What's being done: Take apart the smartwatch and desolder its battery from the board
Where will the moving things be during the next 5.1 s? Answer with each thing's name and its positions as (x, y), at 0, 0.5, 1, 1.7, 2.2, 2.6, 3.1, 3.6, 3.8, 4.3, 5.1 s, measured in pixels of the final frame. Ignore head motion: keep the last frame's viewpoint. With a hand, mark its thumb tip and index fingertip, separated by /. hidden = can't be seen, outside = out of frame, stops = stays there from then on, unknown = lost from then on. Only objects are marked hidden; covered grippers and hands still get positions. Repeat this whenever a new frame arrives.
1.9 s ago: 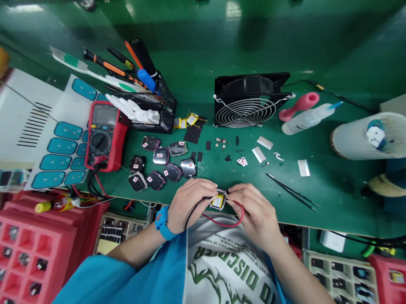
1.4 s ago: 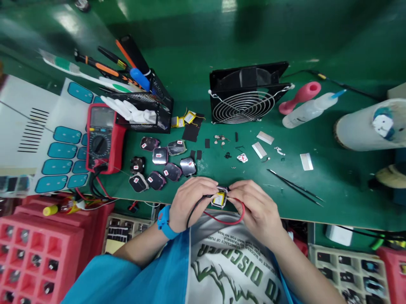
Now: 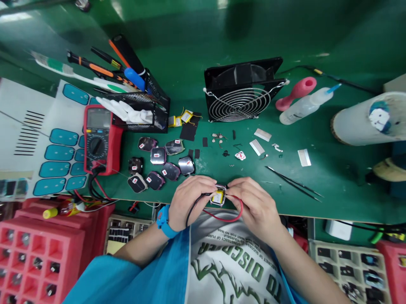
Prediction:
red multimeter probe: (233, 197) (233, 197) (233, 197) (232, 201) (231, 204) (229, 210) stops

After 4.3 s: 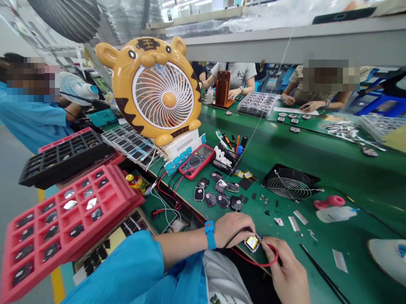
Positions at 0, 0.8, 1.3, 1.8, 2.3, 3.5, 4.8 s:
red multimeter probe: (269, 246) (269, 245) (271, 245) (273, 241) (273, 240) stops
left hand: (257, 236)/(253, 236) (255, 234)/(253, 237) (257, 233)/(254, 235) (260, 231)/(258, 232) stops
right hand: (267, 245)/(261, 243) (266, 245)/(260, 245) (267, 243)/(261, 244) (270, 239)/(264, 240) (270, 239)/(265, 236) stops

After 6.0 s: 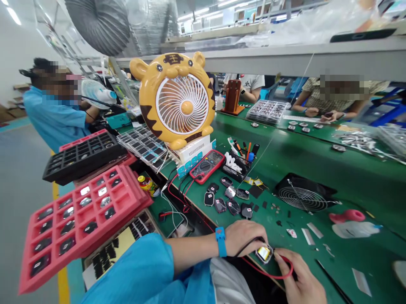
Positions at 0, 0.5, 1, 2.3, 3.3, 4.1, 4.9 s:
opened smartwatch body: (265, 253) (265, 253) (266, 247) (304, 273) (307, 278) (304, 279) (302, 279)
red multimeter probe: (284, 258) (267, 267) hidden hidden hidden hidden hidden
black multimeter probe: (258, 239) (251, 257) (262, 253) hidden hidden hidden hidden
left hand: (271, 249)/(266, 247) (257, 256)/(261, 263) (255, 248)/(259, 252) (333, 303)/(338, 274) outside/(335, 279) outside/(332, 280) outside/(329, 279)
right hand: (278, 259)/(274, 256) (264, 265)/(258, 262) (269, 250)/(274, 240) (349, 299)/(337, 283) outside/(337, 285) outside/(335, 286) (347, 301)/(335, 287)

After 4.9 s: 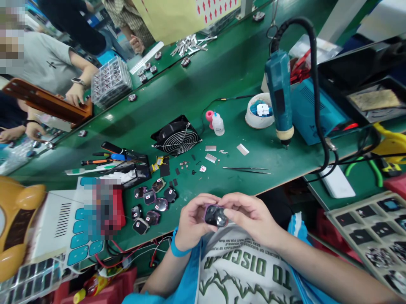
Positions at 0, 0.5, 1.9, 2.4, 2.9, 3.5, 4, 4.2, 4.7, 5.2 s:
opened smartwatch body: (215, 215) (215, 216) (215, 215) (212, 207) (217, 196) (212, 197) stops
black tweezers: (247, 169) (247, 169) (247, 169) (247, 169) (247, 169) (239, 170) (260, 201) (245, 213) (248, 220) (250, 213)
left hand: (220, 234)/(214, 205) (220, 234)/(215, 205) (220, 234)/(215, 205) (215, 221)/(210, 197) (213, 201)/(211, 193) (213, 201)/(214, 194) (210, 200)/(215, 198) stops
right hand: (224, 211)/(218, 209) (224, 212)/(218, 210) (223, 210)/(217, 209) (224, 211)/(213, 201) (222, 198)/(225, 201) (242, 175)/(245, 176) (238, 200)/(235, 202) (228, 211)/(220, 213) (228, 212)/(216, 212) (227, 209)/(218, 210)

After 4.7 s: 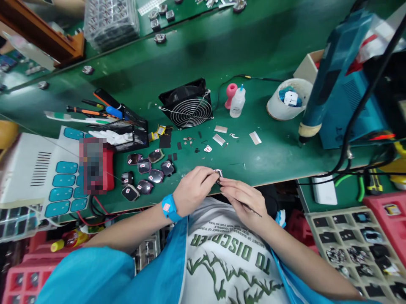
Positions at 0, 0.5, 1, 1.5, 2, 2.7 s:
yellow-edged watch battery: (214, 176) (214, 177) (210, 177) (208, 179) (205, 179) (196, 180)
black tweezers: (246, 206) (250, 198) (244, 202) (245, 187) (241, 190) (238, 190)
left hand: (211, 180)/(219, 177) (209, 181)/(218, 178) (203, 181)/(211, 178) (204, 180)/(208, 183) (202, 179)/(205, 185) (193, 182)/(196, 185)
right hand: (228, 195)/(217, 193) (229, 192)/(220, 191) (226, 197)/(216, 191) (226, 186)/(219, 187) (224, 189)/(217, 188) (225, 191)/(216, 190)

